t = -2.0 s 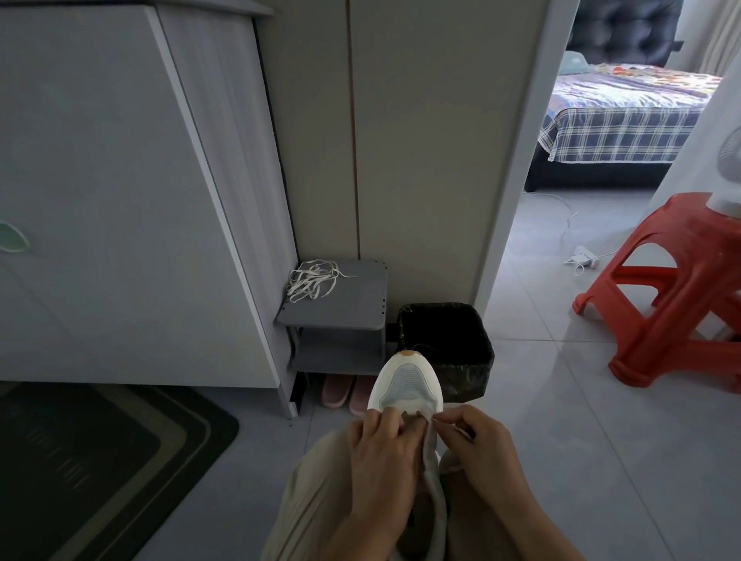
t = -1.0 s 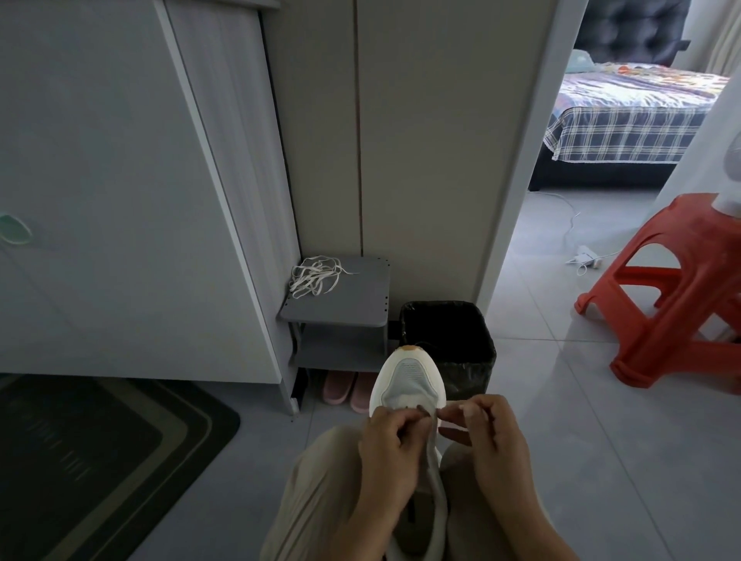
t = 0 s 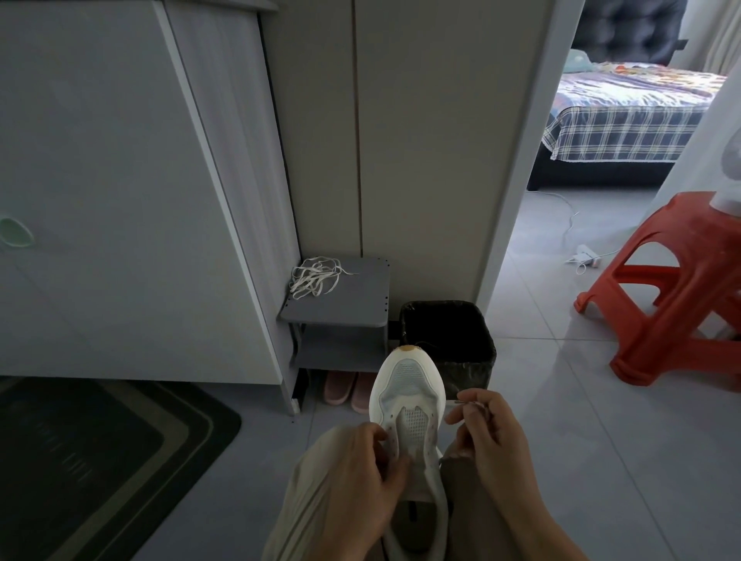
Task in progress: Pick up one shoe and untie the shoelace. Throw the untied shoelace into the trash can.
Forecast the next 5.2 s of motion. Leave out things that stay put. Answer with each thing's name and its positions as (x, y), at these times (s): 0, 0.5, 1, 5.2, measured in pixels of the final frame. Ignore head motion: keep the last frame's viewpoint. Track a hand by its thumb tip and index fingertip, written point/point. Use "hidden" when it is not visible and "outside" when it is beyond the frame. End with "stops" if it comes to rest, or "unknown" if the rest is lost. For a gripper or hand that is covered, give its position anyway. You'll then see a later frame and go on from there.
white sneaker: (411, 442) (409, 442) (407, 435) (360, 478)
pink patterned shoelace: (472, 405) (476, 404) (494, 413) hidden
left hand: (423, 449)/(400, 428) (406, 449)/(387, 449) (382, 435)/(386, 431) unknown
right hand: (464, 407)/(455, 403) (472, 404)/(464, 397) (489, 405)/(479, 398) unknown

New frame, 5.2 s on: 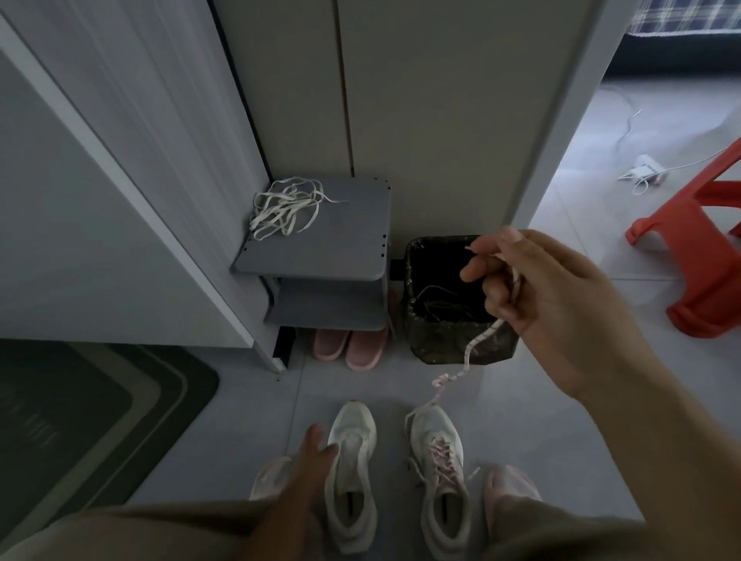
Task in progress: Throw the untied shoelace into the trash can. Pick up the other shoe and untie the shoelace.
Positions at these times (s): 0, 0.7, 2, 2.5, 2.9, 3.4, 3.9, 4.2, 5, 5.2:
pink patterned shoelace: hidden (466, 393) (464, 272) hidden hidden hidden hidden hidden hidden hidden
white sneaker: (441, 477) (441, 477) (441, 477) (441, 477) (428, 448) (392, 367) (422, 487) (417, 524) outside outside
pink patterned shoelace: (442, 459) (442, 459) (442, 459) (442, 459) (428, 424) (388, 324) (429, 477) (421, 523) (396, 542) outside

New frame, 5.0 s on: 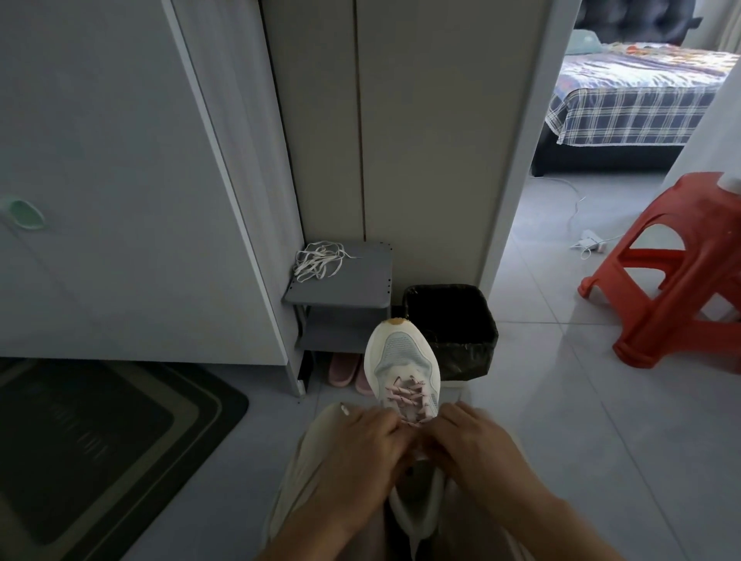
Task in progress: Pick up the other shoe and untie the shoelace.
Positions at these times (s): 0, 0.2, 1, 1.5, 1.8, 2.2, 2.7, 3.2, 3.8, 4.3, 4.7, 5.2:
left hand: (429, 459)/(429, 454) (404, 431)/(392, 434) (346, 424)/(347, 419) (406, 421)/(392, 416) (414, 434)/(413, 410) (407, 420)/(407, 420) (411, 438)/(403, 421) (364, 420)/(359, 427) (391, 418)/(376, 426) (403, 432)/(406, 415) (423, 429)/(421, 430) (405, 447)/(397, 440)
right hand: (413, 476)/(421, 460) (444, 412)/(441, 419) (480, 405)/(475, 400) (466, 408)/(470, 427) (506, 399)/(504, 387) (408, 404)/(409, 401) (426, 412)/(424, 412) (421, 442)/(435, 429) (430, 427)/(443, 431) (424, 427)/(434, 427) (434, 417)/(435, 415) (427, 419)/(427, 394)

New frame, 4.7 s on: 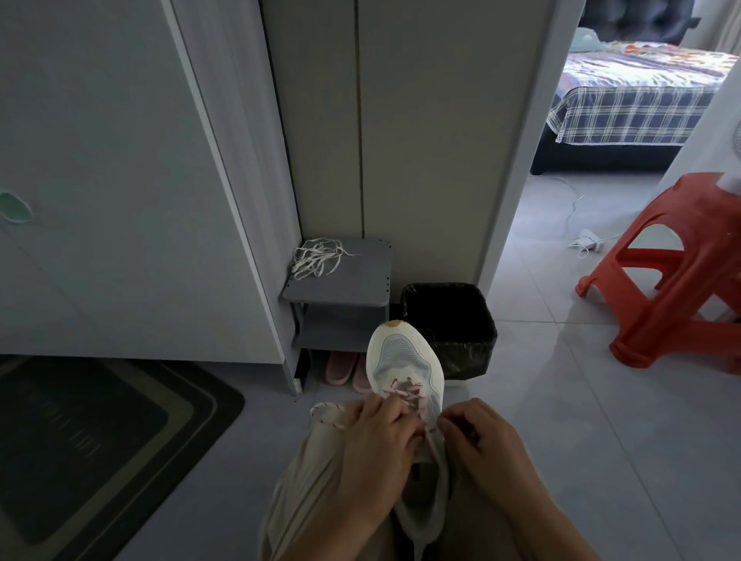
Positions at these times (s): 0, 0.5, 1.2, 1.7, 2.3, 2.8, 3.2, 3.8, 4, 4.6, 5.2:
left hand: (425, 432)/(422, 433) (406, 451)/(398, 444) (395, 429)/(391, 443) (389, 432)/(383, 445) (394, 438)/(388, 449) (417, 395)/(416, 389) (392, 409)/(388, 410) (403, 411)/(398, 397) (418, 394)/(413, 394) (421, 398)/(408, 399) (423, 403)/(415, 392)
right hand: (436, 420)/(437, 418) (429, 422)/(428, 397) (426, 444)/(427, 410) (507, 410)/(515, 415) (426, 417)/(429, 405) (420, 403)/(423, 403) (436, 402)/(440, 403) (430, 399)/(428, 389) (423, 400)/(427, 403) (421, 404)/(424, 406) (423, 390)/(431, 385)

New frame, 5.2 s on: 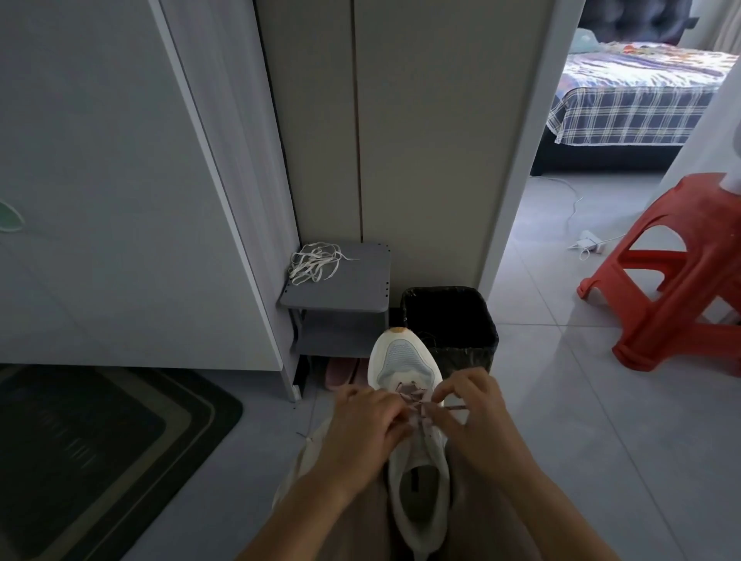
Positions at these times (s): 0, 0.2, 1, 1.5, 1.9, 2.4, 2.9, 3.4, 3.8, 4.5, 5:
left hand: (423, 415)/(415, 403) (407, 412)/(404, 412) (415, 425)/(415, 421) (402, 410)/(404, 416) (389, 413)/(389, 408) (408, 418)/(384, 396) (393, 432)/(381, 439) (399, 433)/(387, 438) (394, 436)/(382, 440) (331, 407)/(305, 363) (422, 413)/(414, 410)
right hand: (423, 401)/(431, 396) (410, 446)/(425, 404) (438, 415)/(434, 418) (423, 408)/(426, 424) (408, 433)/(420, 423) (422, 403)/(423, 403) (515, 376)/(511, 390) (419, 416)/(424, 420) (553, 374)/(541, 388) (411, 413)/(430, 404) (439, 411)/(440, 419)

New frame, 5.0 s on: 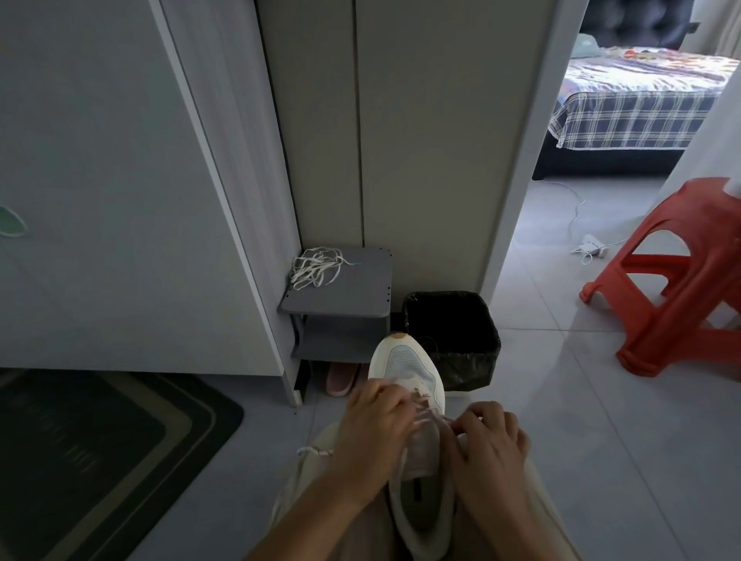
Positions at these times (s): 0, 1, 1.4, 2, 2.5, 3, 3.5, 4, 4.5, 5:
pink patterned shoelace: (421, 407) (386, 411) (416, 402) (385, 410) (335, 418) (334, 422) (335, 421) (409, 400) (401, 399) (410, 401)
left hand: (424, 421)/(416, 418) (331, 408)/(323, 419) (421, 435)/(419, 422) (304, 417)/(304, 408) (428, 442)/(422, 430) (429, 419)/(429, 421) (429, 414)/(429, 419) (369, 404)/(373, 411) (413, 434)/(386, 419) (393, 434)/(393, 445)
right hand: (442, 419)/(442, 427) (442, 424)/(444, 437) (428, 436)/(435, 438) (431, 440)/(436, 439) (428, 430)/(446, 410) (440, 415)/(436, 414) (432, 406)/(433, 414) (444, 419)/(437, 395) (401, 444)/(394, 404) (469, 416)/(465, 405)

